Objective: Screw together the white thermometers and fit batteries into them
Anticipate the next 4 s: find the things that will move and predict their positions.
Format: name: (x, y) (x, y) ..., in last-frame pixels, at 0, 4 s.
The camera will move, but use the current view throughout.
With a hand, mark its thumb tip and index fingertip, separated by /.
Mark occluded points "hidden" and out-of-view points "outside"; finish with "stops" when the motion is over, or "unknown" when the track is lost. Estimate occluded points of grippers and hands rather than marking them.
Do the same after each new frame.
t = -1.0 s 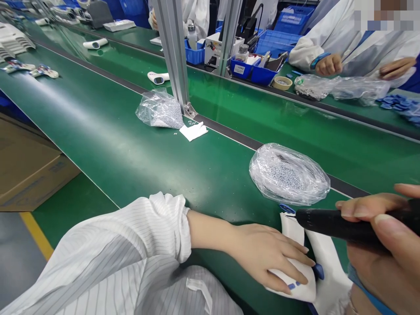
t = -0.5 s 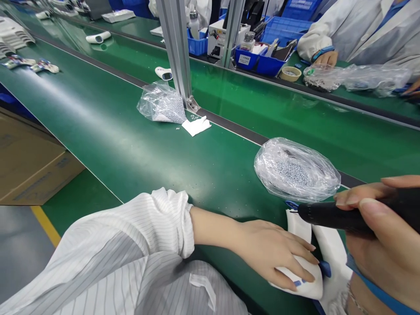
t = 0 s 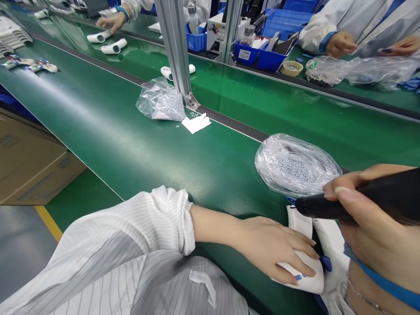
white thermometer with blue buttons: (303, 252) (272, 237)
left hand: (299, 285)/(311, 273) (291, 155)/(292, 159)

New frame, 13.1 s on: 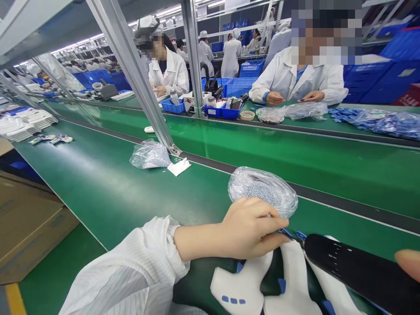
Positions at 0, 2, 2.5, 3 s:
left hand: (293, 242)/(287, 219) (251, 264)/(259, 239) (252, 271)/(261, 258) outside

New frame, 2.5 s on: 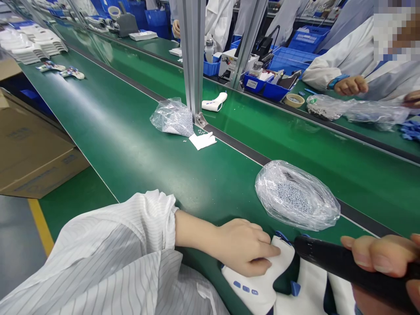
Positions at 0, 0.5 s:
white thermometer with blue buttons: (261, 275) (269, 273)
left hand: (268, 266)/(277, 254) outside

